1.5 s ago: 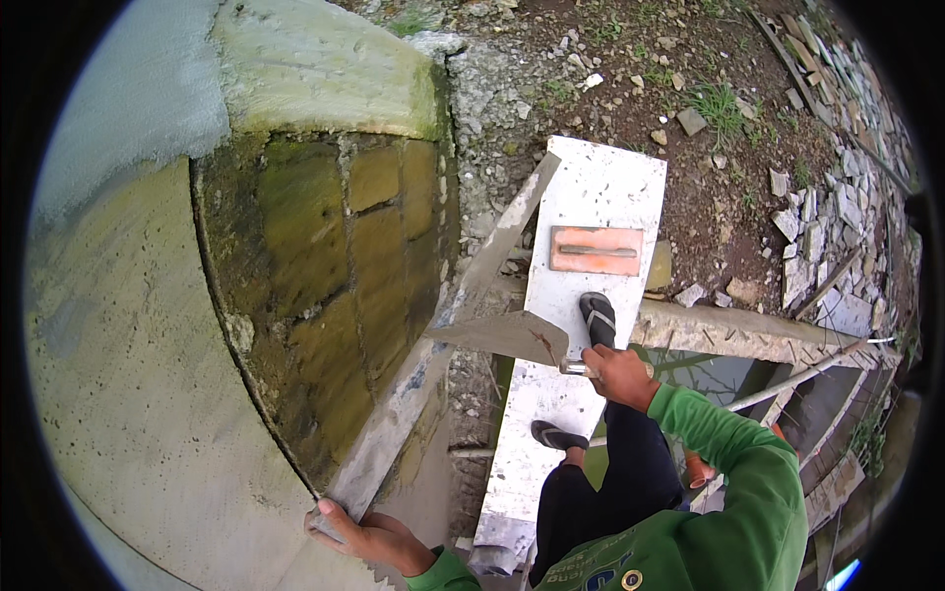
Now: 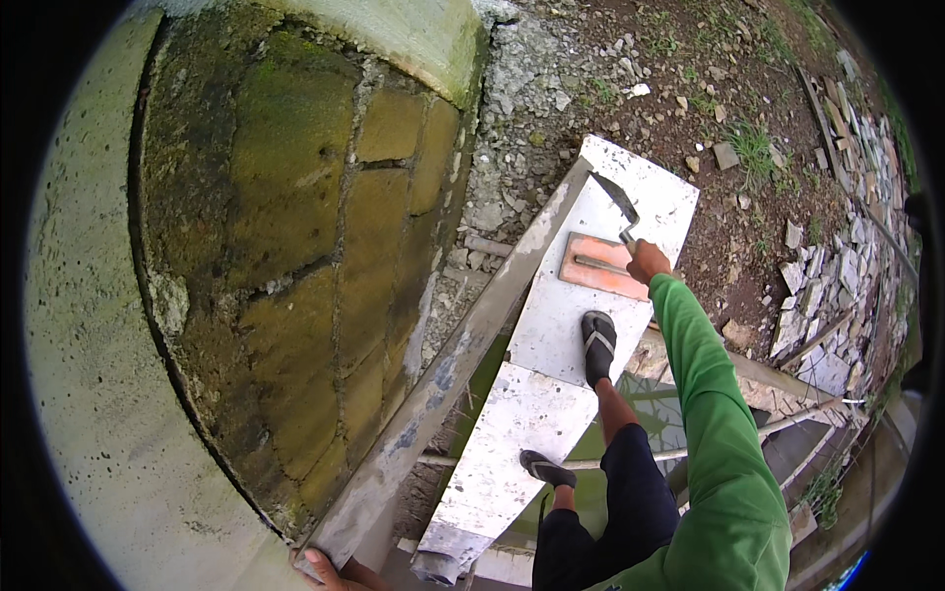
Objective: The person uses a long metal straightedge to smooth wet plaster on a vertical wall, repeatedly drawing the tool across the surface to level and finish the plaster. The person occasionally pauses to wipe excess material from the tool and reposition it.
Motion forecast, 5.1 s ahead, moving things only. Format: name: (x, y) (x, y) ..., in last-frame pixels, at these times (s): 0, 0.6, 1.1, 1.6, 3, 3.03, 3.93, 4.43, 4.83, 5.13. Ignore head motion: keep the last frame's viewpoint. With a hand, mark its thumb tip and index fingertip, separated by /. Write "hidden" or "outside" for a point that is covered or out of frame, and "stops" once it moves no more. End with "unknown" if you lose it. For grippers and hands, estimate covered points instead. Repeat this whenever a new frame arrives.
long metal straightedge: (450, 372) (469, 370) (503, 382) (525, 392) (527, 379) (521, 377) (505, 375) (504, 380) (504, 371) (493, 362)
pointed metal trowel: (622, 208) (622, 193) (639, 210) (676, 276) (645, 308) (637, 313) (657, 257) (648, 265) (667, 256) (643, 254)
left hand: (312, 552)/(305, 540) (314, 571)/(292, 564) (323, 586)/(295, 577) (332, 586)/(310, 586) outside/(304, 580) (314, 586)/(307, 576) (340, 555)/(353, 572) (349, 554)/(360, 572) (342, 545)/(357, 557) (313, 545)/(340, 553)
right hand: (635, 261)/(639, 251) (649, 252)/(652, 241) (673, 268)/(672, 255) (696, 328)/(695, 311) (660, 378)/(669, 362) (657, 378)/(665, 362) (673, 318)/(674, 305) (669, 324)/(670, 313) (665, 320)/(673, 307) (654, 317)/(658, 305)

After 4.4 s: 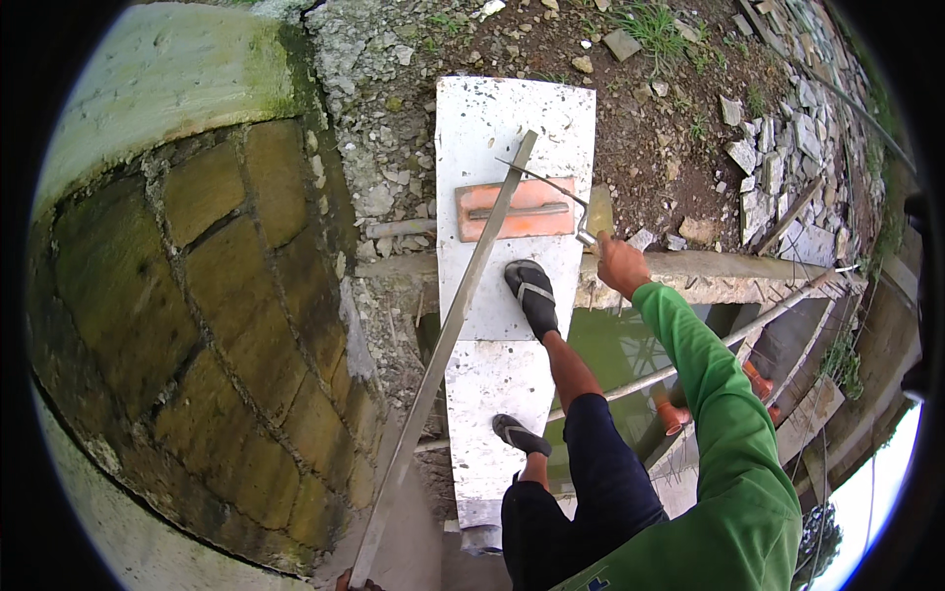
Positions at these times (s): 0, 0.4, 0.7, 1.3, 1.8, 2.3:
long metal straightedge: (439, 359) (436, 350) (420, 344) (444, 343) (412, 432) outside
pointed metal trowel: (564, 191) (585, 174) (554, 180) (562, 135) (499, 409) (602, 272)
left hand: (342, 570)/(356, 585) (333, 565)/(349, 573) (308, 573)/(332, 573) (342, 564)/(373, 568) (344, 565)/(370, 564) outside
right hand: (606, 253)/(606, 239) (601, 249)/(608, 232) (586, 249)/(589, 234) (577, 201)/(582, 192) (584, 412)/(579, 396) (651, 324)/(651, 302)

